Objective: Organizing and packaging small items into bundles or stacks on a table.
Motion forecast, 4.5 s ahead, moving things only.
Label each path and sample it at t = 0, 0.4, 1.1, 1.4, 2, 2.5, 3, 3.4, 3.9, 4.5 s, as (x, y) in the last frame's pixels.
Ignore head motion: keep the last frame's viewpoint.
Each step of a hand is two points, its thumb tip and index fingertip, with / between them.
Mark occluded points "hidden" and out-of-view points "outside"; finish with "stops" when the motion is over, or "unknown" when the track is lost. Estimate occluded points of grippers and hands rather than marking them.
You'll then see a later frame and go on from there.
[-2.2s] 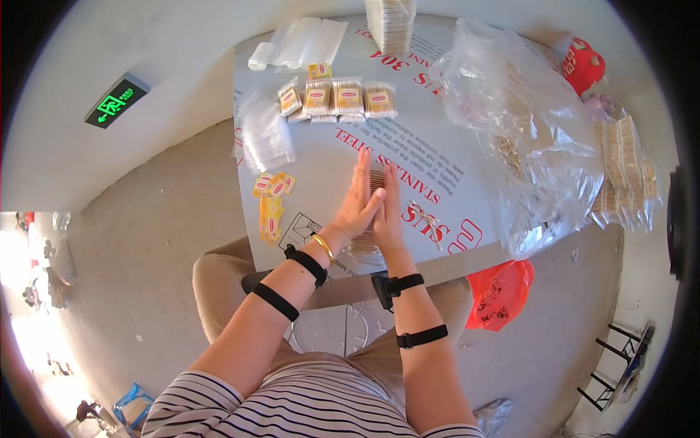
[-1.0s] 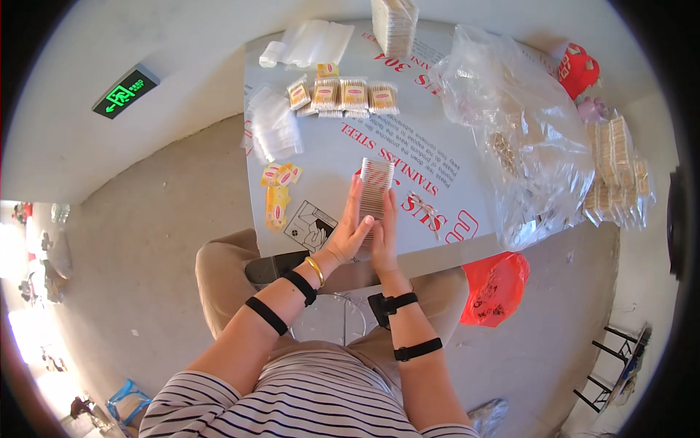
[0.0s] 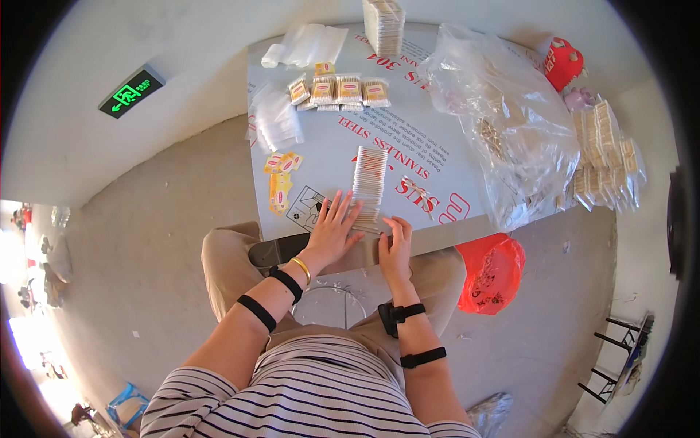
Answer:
right hand: (385, 235)/(386, 220) (376, 208)/(375, 202) (375, 204)/(376, 201) (392, 222)/(395, 216) (382, 227)/(387, 220) (415, 188)/(419, 182) (417, 195)/(419, 191) (375, 243)/(378, 240) (381, 200)/(390, 198) (382, 193)/(391, 196)

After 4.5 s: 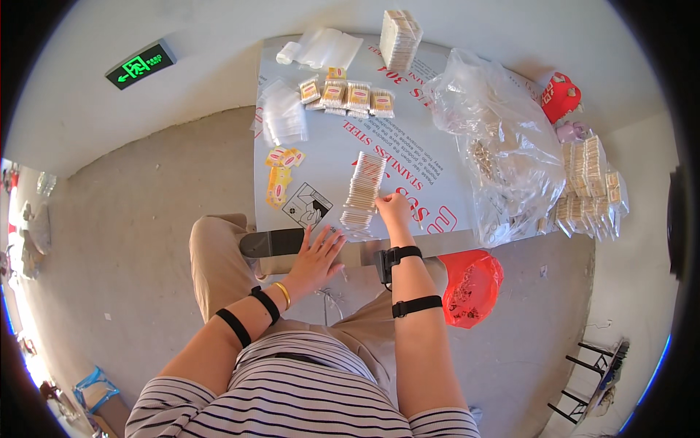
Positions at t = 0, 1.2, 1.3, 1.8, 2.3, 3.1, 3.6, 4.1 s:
left hand: (341, 267)/(343, 238) (343, 232)/(342, 229) (341, 235)/(339, 231) (350, 239)/(350, 227) (332, 237)/(332, 224) (361, 222)/(350, 187) (358, 246)/(366, 214) (349, 216)/(345, 186)
right hand: (375, 200)/(382, 203) (363, 241)/(367, 236) (362, 239)/(366, 234) (413, 221)/(419, 219) (355, 245)/(357, 241) (375, 220)/(383, 201) (408, 231)/(414, 213) (466, 194)/(472, 184)

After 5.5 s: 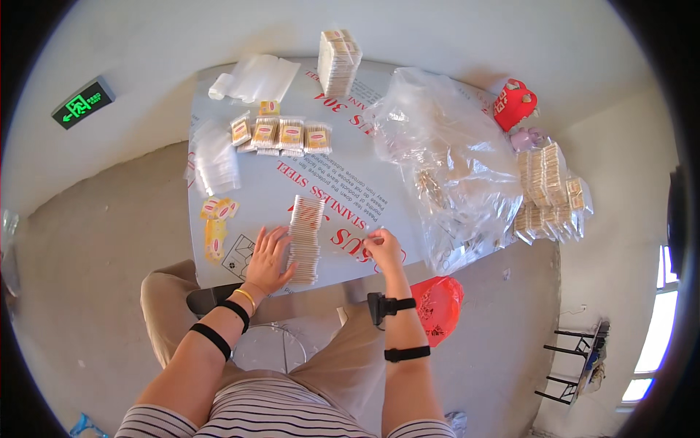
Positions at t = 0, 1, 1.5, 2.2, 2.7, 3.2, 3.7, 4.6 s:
small bunch of cotton swabs: hidden (355, 244) (356, 257) (357, 277) (345, 280) (325, 248) (327, 268) (305, 284)
left hand: (295, 264)/(291, 239) (332, 281)/(333, 255) (336, 243)/(333, 238) (358, 260)/(368, 262) (343, 266)/(353, 263) (328, 249)/(335, 243) (327, 270)/(328, 266) (304, 283)/(310, 281)
right hand: (364, 243)/(369, 239) (380, 252)/(377, 236) (379, 253)/(381, 250) (373, 276)/(371, 275) (349, 292)/(353, 288) (425, 329)/(428, 329) (315, 358)/(314, 358) (334, 334)/(333, 339)

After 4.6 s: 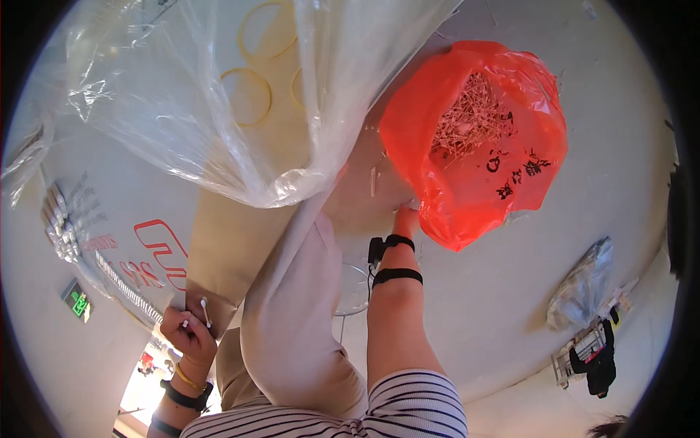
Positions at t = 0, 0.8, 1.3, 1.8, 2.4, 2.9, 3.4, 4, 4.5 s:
single wooden cotton swab: hidden (396, 414) outside outside outside outside outside outside hidden
small bunch of cotton swabs: (185, 324) (193, 265) outside outside outside outside outside (239, 437) (233, 403)
left hand: (189, 316)/(186, 316) (200, 273)/(194, 271) outside outside outside outside outside outside (239, 406)/(246, 399)
right hand: (401, 205)/(405, 211) (390, 416)/(396, 413) outside outside unknown

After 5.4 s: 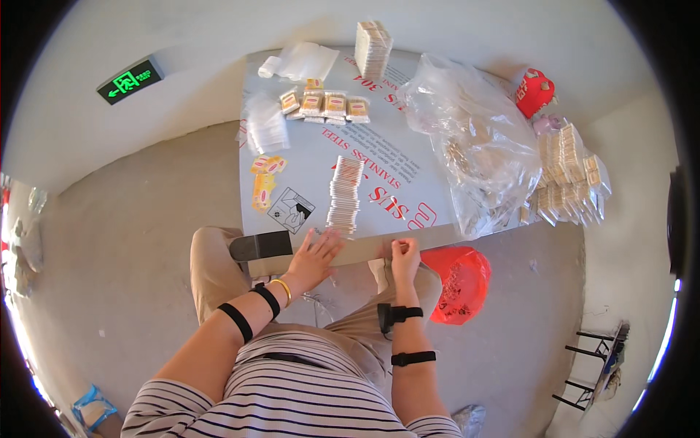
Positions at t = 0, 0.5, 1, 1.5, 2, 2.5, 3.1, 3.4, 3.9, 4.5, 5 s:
left hand: (335, 272)/(342, 243) (327, 274)/(334, 245) (324, 277)/(328, 248) (321, 276)/(323, 247) (333, 271)/(336, 239) unknown
right hand: (392, 241)/(398, 241) (392, 226)/(397, 220) (383, 210)/(387, 204) (361, 251)/(366, 247) (357, 248)/(364, 246) (357, 256)/(360, 248) (359, 256)/(362, 249) (350, 250)/(366, 227) (331, 249)/(351, 220) (330, 248)/(350, 218) (327, 249)/(335, 226)

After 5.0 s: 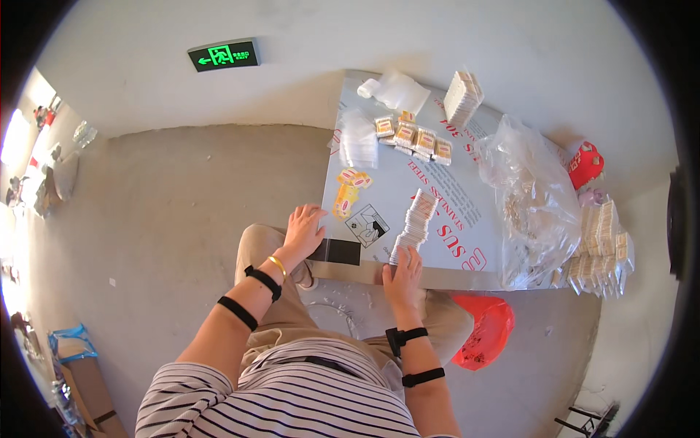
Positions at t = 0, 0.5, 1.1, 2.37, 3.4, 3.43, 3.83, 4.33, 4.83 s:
left hand: (322, 230)/(324, 213) (356, 256)/(350, 226) (361, 262)/(361, 234) (368, 265)/(368, 235) (339, 283)/(338, 266) (337, 285)/(337, 268) (344, 290)/(345, 270) stops
right hand: (387, 269)/(400, 249) (400, 283)/(410, 266) (395, 284)/(401, 266) (370, 221)/(373, 203) (409, 278)/(415, 265) (407, 279)/(413, 265) (400, 276)/(401, 263) (400, 270)/(401, 259) (403, 267)/(402, 256)

